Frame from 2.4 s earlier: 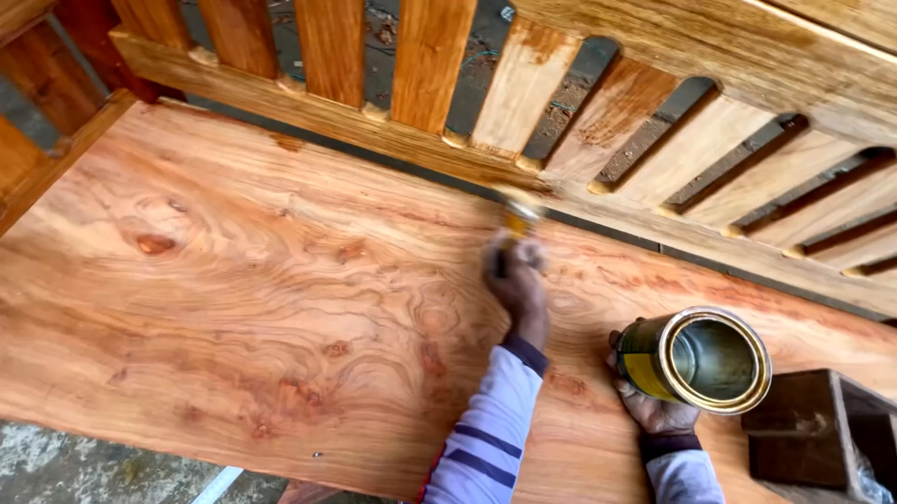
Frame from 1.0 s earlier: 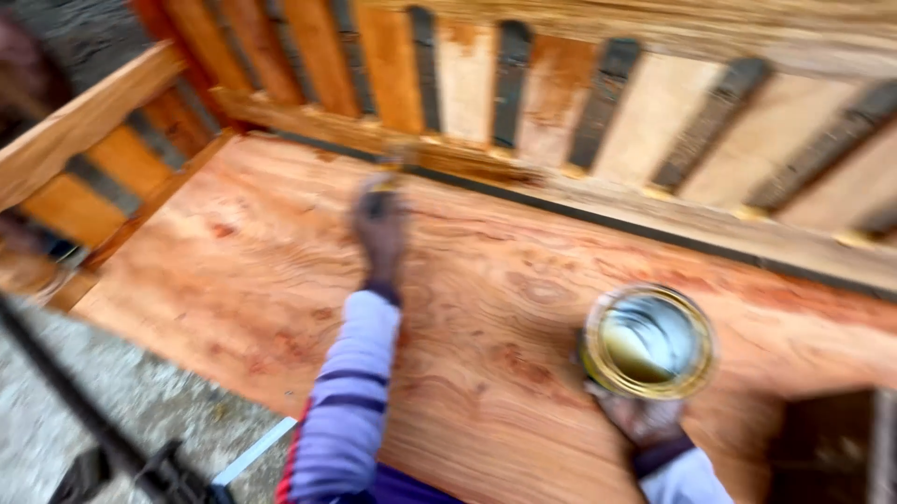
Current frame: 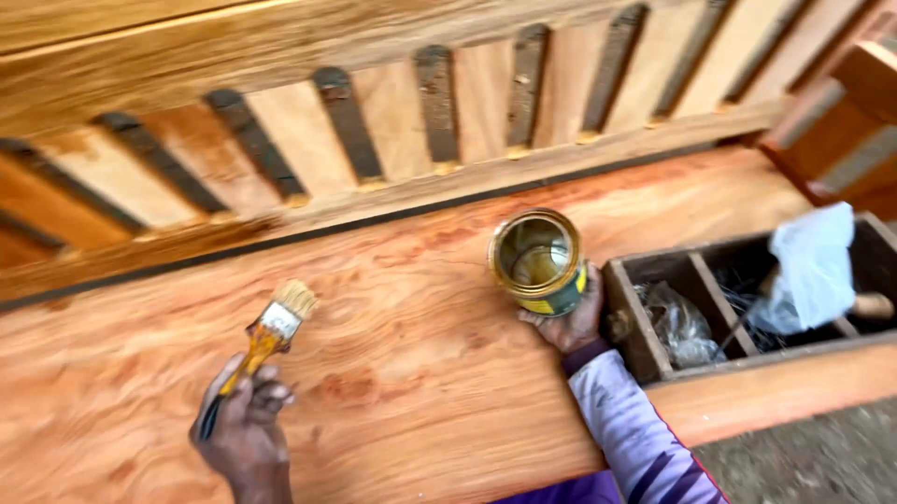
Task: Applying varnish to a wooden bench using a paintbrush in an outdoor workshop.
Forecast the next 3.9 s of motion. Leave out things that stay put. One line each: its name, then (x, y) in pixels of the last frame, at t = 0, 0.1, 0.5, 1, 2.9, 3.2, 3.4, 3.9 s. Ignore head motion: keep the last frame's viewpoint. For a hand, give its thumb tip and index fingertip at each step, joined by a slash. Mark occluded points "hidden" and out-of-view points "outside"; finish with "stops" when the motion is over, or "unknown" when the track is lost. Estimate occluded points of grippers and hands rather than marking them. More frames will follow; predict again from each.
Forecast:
paintbrush with yellow and black handle: (261, 346) (266, 345) (289, 338) (355, 327) (453, 318) (460, 327) (454, 327) (411, 371)
open green and yellow varnish can: (540, 263) (537, 263) (499, 256) (470, 330) (536, 354) stops
wooden toolbox with nails and plastic bags: (757, 298) (757, 298) (757, 298) (757, 298) hidden hidden (695, 275) (611, 250)
left hand: (241, 382)/(240, 355) (247, 384)/(246, 356) (253, 373)/(271, 345) (407, 357)/(362, 335) (487, 339)/(458, 325) (521, 351)/(474, 329) (508, 348)/(468, 328) (460, 389)/(424, 364)
right hand: (593, 260)/(543, 252) (596, 259)/(548, 251) (549, 250)/(500, 247) (515, 315)/(452, 318) unknown

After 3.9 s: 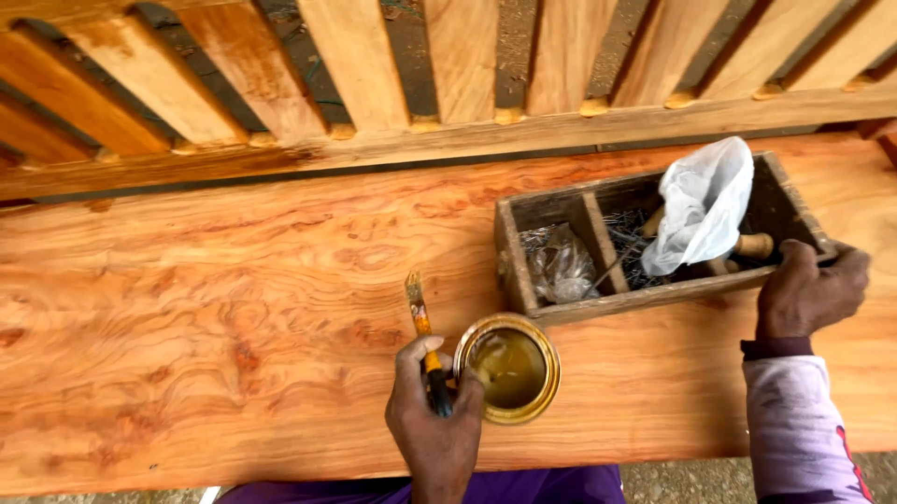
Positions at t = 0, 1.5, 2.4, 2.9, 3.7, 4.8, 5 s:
paintbrush with yellow and black handle: (426, 343) (289, 398) (325, 358) (373, 371) (395, 355) (387, 372) (374, 370)
open green and yellow varnish can: (506, 368) (506, 368) (414, 354) (415, 357) (418, 354) (408, 355) (409, 354)
wooden toolbox with nails and plastic bags: (662, 235) (20, 387) stops
left hand: (476, 368)/(440, 338) (280, 433)/(286, 407) (342, 373)/(323, 350) (364, 385)/(377, 356) (385, 383)/(387, 371) (376, 388)/(391, 376) (381, 397)/(378, 376)
right hand: (792, 260)/(811, 262) (557, 311)/(544, 276) (417, 395)/(417, 310) (417, 382)/(415, 313) (420, 376)/(425, 305) (411, 387)/(414, 307) (412, 387)/(412, 307)

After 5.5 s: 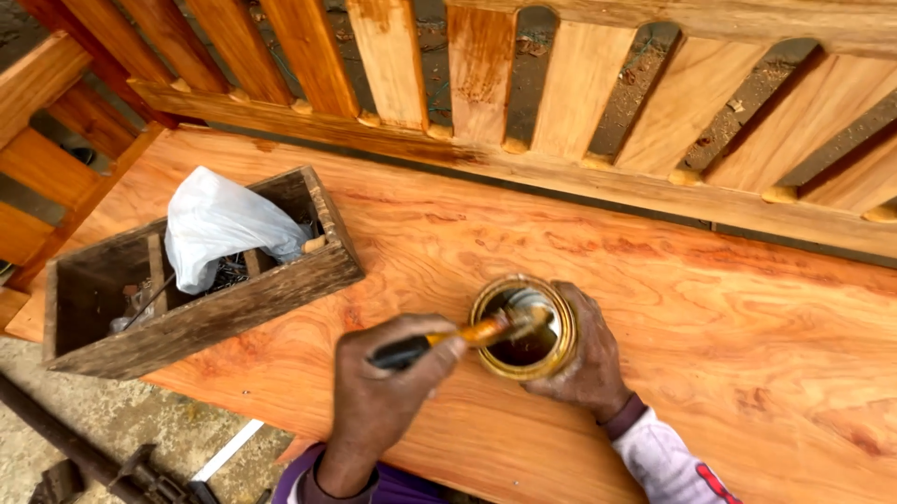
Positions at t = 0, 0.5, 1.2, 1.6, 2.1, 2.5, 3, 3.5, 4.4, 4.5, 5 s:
paintbrush with yellow and black handle: (469, 335) (435, 309) (449, 328) (453, 327) (441, 316) (420, 308) (365, 178) (374, 183) (361, 84) (388, 139) (408, 150)
open green and yellow varnish can: (523, 328) (493, 301) (491, 302) (494, 300) (489, 306) (497, 301) (487, 238) (509, 231) stops
left hand: (465, 354)/(464, 338) (385, 300)/(395, 301) (448, 370)/(438, 346) (444, 355)/(432, 335) (384, 319)/(397, 317) (363, 322)/(379, 315) (378, 227)/(349, 185) (379, 200)/(378, 180) (379, 139)/(368, 102) (392, 179)/(388, 146) (422, 178)/(417, 156)
right hand: (516, 368)/(559, 289) (489, 338)/(521, 263) (485, 350)/(525, 267) (485, 345)/(531, 266) (486, 345)/(524, 271) (484, 345)/(519, 266) (463, 282)/(508, 227) (479, 266)/(526, 222) (480, 268)/(530, 225) stops

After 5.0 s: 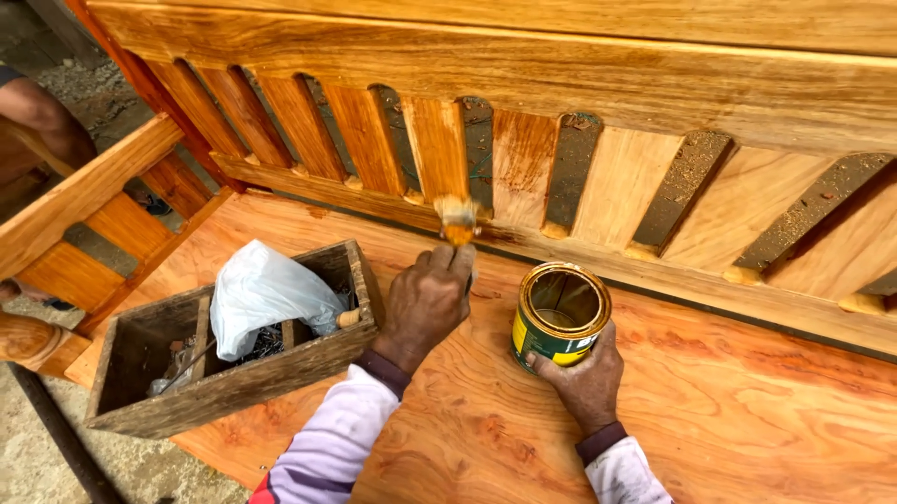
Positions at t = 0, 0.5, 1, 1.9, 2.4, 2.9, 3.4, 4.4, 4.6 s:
paintbrush with yellow and black handle: (458, 238) (474, 182) (457, 171) (401, 220) (386, 154) (395, 209) (406, 179) (390, 201) (377, 190)
open green and yellow varnish can: (559, 318) (561, 317) (559, 316) (559, 320) (559, 320) (560, 317) (559, 317) (684, 377) (711, 376)
left hand: (470, 265)/(466, 244) (486, 217)/(477, 201) (466, 226)/(459, 195) (407, 245)/(403, 219) (398, 198)/(391, 173) (402, 229)/(400, 204) (406, 201)/(414, 181) (387, 203)/(380, 194) (366, 192)/(366, 187)
right hand: (527, 350)/(582, 314) (531, 350)/(585, 313) (530, 352)/(582, 317) (530, 355)/(582, 316) (532, 355)/(583, 314) (531, 353)/(583, 313) (531, 353)/(583, 313) (643, 411)/(710, 367) (664, 411)/(733, 375)

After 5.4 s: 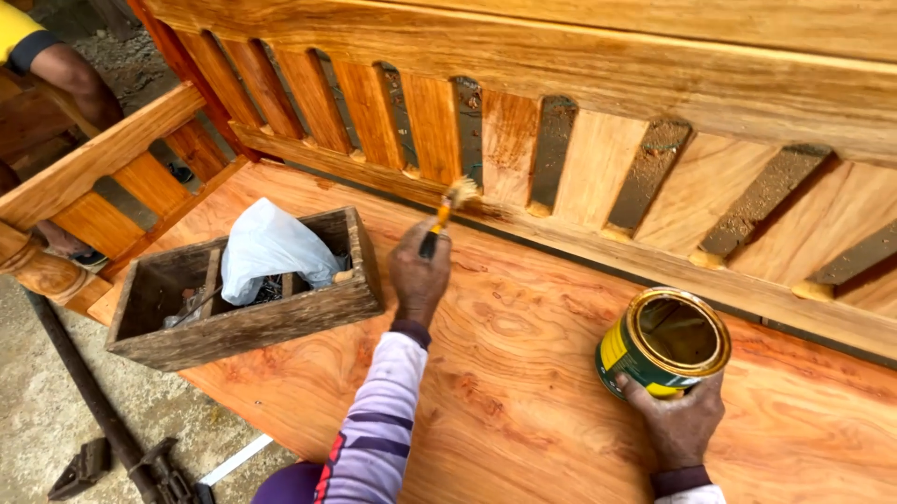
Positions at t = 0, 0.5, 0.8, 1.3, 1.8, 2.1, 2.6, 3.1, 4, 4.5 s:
paintbrush with yellow and black handle: (443, 216) (430, 221) (461, 222) (466, 180) (439, 208) (460, 241) (443, 225) (419, 227) (570, 283) (509, 256)
open green and yellow varnish can: (663, 346) (650, 349) (647, 352) (647, 353) (649, 353) (648, 354) (653, 350) (684, 366) (747, 425) (753, 421)
left hand: (441, 232)/(435, 219) (437, 238)/(430, 224) (464, 243)/(457, 225) (468, 180)/(467, 174) (433, 207)/(435, 198) (464, 249)/(456, 236) (455, 248)/(444, 233) (435, 247)/(427, 232) (562, 304)/(562, 283) (513, 276)/(503, 257)
right hand: (620, 372)/(685, 344) (614, 379)/(678, 346) (611, 388)/(672, 342) (612, 388)/(670, 342) (614, 387)/(669, 341) (612, 390)/(668, 345) (617, 388)/(668, 344) (646, 403)/(699, 359) (696, 459)/(763, 426) (700, 449)/(764, 425)

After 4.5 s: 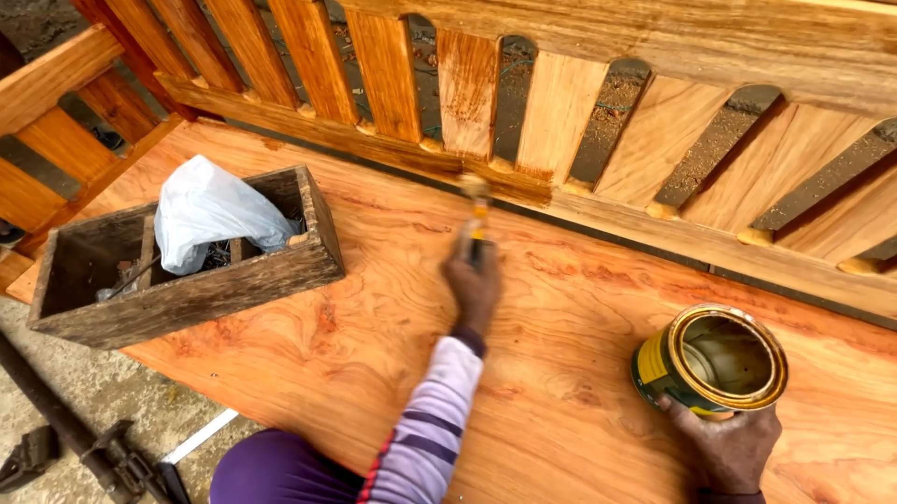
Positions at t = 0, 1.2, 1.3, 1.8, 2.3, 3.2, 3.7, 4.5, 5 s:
paintbrush with yellow and black handle: (478, 218) (402, 188) (396, 195) (479, 223) (583, 245) (567, 232) (566, 140) (585, 28) outside
open green and yellow varnish can: (711, 364) (717, 365) (720, 364) (722, 366) (722, 366) (722, 363) (708, 370) (635, 331) (647, 328)
left hand: (483, 238)/(473, 220) (412, 199)/(404, 186) (407, 200)/(404, 190) (467, 230)/(472, 226) (574, 258)/(575, 240) (570, 256)/(572, 229) (555, 199)/(571, 168) (568, 108)/(585, 76) outside
right hand: (663, 394)/(720, 367) (667, 392)/(728, 367) (669, 391)/(729, 368) (670, 394)/(732, 367) (669, 395)/(735, 365) (670, 389)/(747, 360) (664, 400)/(749, 355) (595, 357)/(671, 322) (600, 357)/(676, 319)

